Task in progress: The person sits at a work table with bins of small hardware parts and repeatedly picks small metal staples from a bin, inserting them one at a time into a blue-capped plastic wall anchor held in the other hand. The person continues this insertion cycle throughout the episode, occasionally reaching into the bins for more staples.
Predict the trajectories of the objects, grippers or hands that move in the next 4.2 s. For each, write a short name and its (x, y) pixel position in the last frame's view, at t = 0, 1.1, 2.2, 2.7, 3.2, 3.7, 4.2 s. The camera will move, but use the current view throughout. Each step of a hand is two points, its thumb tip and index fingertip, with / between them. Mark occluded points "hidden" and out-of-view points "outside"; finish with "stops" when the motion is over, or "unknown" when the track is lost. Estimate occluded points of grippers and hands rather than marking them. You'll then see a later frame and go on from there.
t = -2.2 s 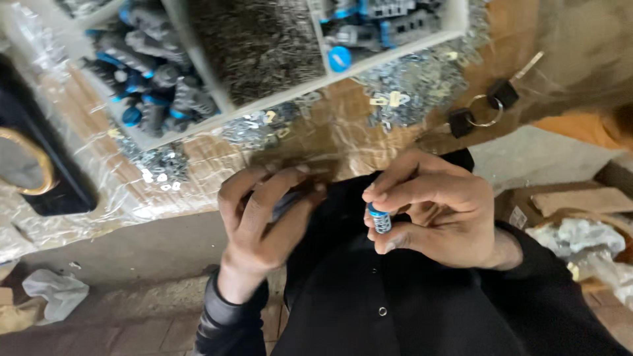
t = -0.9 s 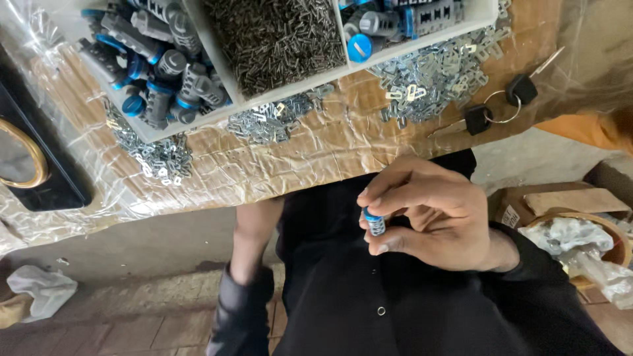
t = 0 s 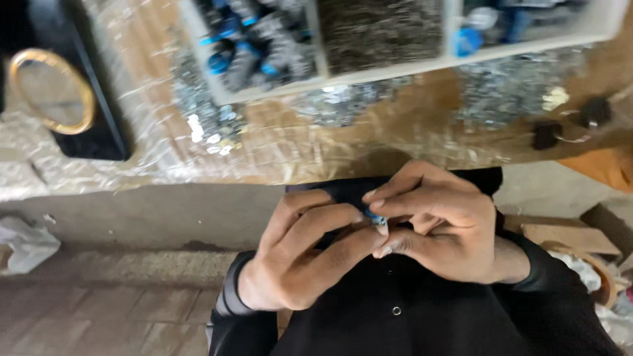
blue-capped grey slotted cylinder: (378, 222) (390, 226) (432, 217) (442, 220) (413, 209) (404, 217) (369, 216)
left hand: (367, 234)/(368, 227) (311, 171)/(269, 132) (287, 190)/(288, 190) (321, 152)/(318, 128) (372, 236)/(370, 233) (393, 221)/(395, 221) (361, 242)/(356, 233)
right hand: (383, 241)/(375, 209) (392, 243)/(389, 207) (429, 236)/(437, 197) (434, 237)/(446, 200) (413, 229)/(420, 191) (411, 237)/(409, 199) (374, 243)/(368, 207)

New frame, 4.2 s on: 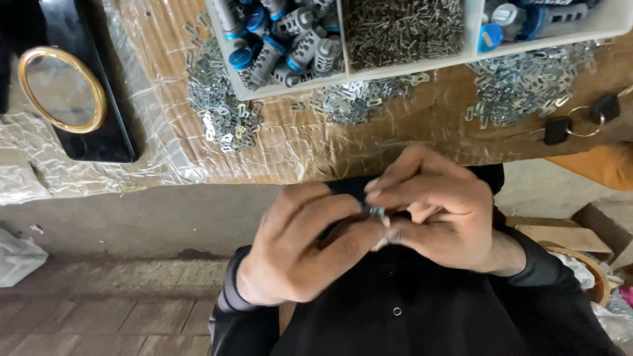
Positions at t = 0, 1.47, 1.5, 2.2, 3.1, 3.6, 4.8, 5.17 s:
blue-capped grey slotted cylinder: (377, 214) (428, 213) (426, 220) (471, 211) outside (403, 215) hidden hidden
black-headed keys on a ring: (584, 120) (584, 120) (584, 120) (584, 120) (564, 172) (352, 233) hidden hidden
left hand: (371, 239)/(368, 229) (422, 234)/(435, 221) (419, 237)/(435, 228) (403, 203)/(412, 201) (600, 176)/(603, 150) (381, 223)/(356, 207) (367, 63)/(376, 23) outside
right hand: (383, 241)/(376, 204) (431, 240)/(431, 200) (428, 246)/(427, 205) (465, 234)/(474, 194) (617, 177)/outside (414, 218)/(422, 202) (528, 18)/outside outside

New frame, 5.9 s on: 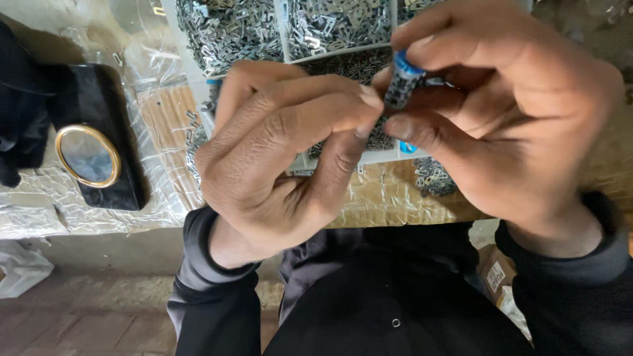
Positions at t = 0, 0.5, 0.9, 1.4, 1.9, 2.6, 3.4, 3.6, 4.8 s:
blue-capped grey slotted cylinder: (403, 81) (417, 67) (419, 62) (416, 67) (396, 100) (396, 105) (399, 97) (398, 99) (397, 104)
left hand: (370, 123)/(366, 108) (362, 102)/(351, 85) (360, 115)/(351, 103) (366, 110)/(353, 102) (374, 129)/(360, 112) (378, 122)/(369, 101) (374, 127)/(364, 102) (383, 123)/(367, 102) (360, 129)/(342, 126)
right hand: (410, 102)/(422, 56) (416, 105)/(444, 45) (418, 102)/(439, 45) (412, 110)/(431, 51) (408, 123)/(426, 70) (406, 130)/(421, 86) (404, 121)/(425, 68) (410, 125)/(429, 82) (403, 121)/(420, 83)

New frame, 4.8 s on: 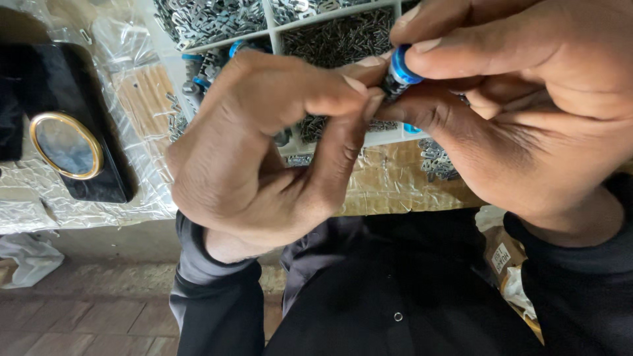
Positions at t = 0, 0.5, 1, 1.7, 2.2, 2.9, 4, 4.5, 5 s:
blue-capped grey slotted cylinder: (401, 73) (436, 21) (404, 71) (421, 37) (403, 75) (418, 51) (432, 21) (493, 227) (486, 222)
left hand: (358, 105)/(335, 101) (364, 70)/(362, 46) (359, 107)/(327, 95) (363, 78)/(365, 67) (354, 114)/(347, 99) (343, 76)/(314, 59) (355, 77)/(345, 53) (574, 66)/(531, 39) (535, 184)/outside
right hand: (407, 94)/(427, 44) (420, 53)/(428, 5) (401, 98)/(422, 53) (419, 85)/(449, 26) (404, 98)/(430, 58) (415, 87)/(439, 28) (390, 61)/outside (480, 241)/(505, 221) (477, 235)/(500, 218)

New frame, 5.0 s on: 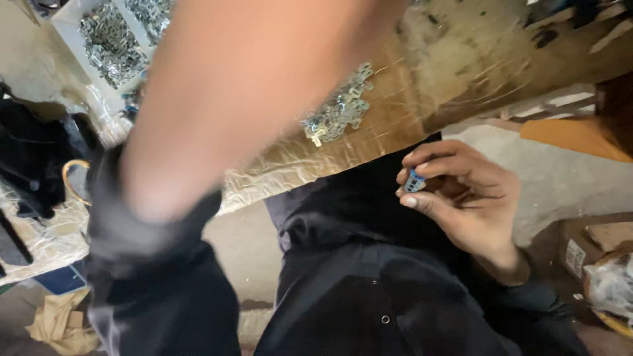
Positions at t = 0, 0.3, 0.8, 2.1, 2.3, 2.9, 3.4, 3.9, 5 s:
blue-capped grey slotted cylinder: (414, 180) (398, 165) (415, 104) (373, 214) (362, 207) (354, 202) (327, 246) (359, 207) (293, 245)
black-headed keys on a ring: hidden (278, 227) (378, 113) stops
left hand: (303, 105)/(341, 44) (265, 240)/(280, 214) (360, 152)/(362, 128) (303, 168)/(287, 137) (318, 181)/(300, 156) (331, 209)/(321, 198) (317, 241)/(308, 216) (307, 203)/(303, 193) (271, 249)/(264, 224)
right hand: (413, 196)/(423, 173) (395, 177)/(405, 152) (412, 127)/(440, 86) (371, 228)/(374, 200) (366, 224)/(363, 195) (360, 217)/(351, 189) (337, 249)/(321, 222) (365, 222)/(358, 188) (304, 254)/(287, 228)

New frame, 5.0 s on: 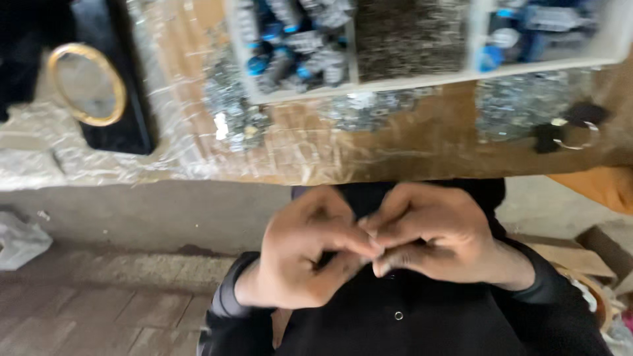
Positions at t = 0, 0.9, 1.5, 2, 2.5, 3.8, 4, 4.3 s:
blue-capped grey slotted cylinder: (376, 243) (423, 222) (460, 212) (435, 242) (480, 219) (428, 217) (449, 216) (447, 220)
left hand: (374, 251)/(384, 223) (318, 190)/(290, 153) (367, 201)/(369, 197) (440, 242)/(442, 221) (410, 180)/(414, 176) (428, 232)/(431, 228) (433, 235)/(443, 231) (436, 209)/(437, 171)
right hand: (381, 254)/(378, 224) (417, 241)/(425, 206) (455, 237)/(470, 195) (451, 252)/(447, 219) (475, 239)/(490, 204) (437, 237)/(439, 204) (450, 241)/(456, 209) (446, 243)/(453, 208)

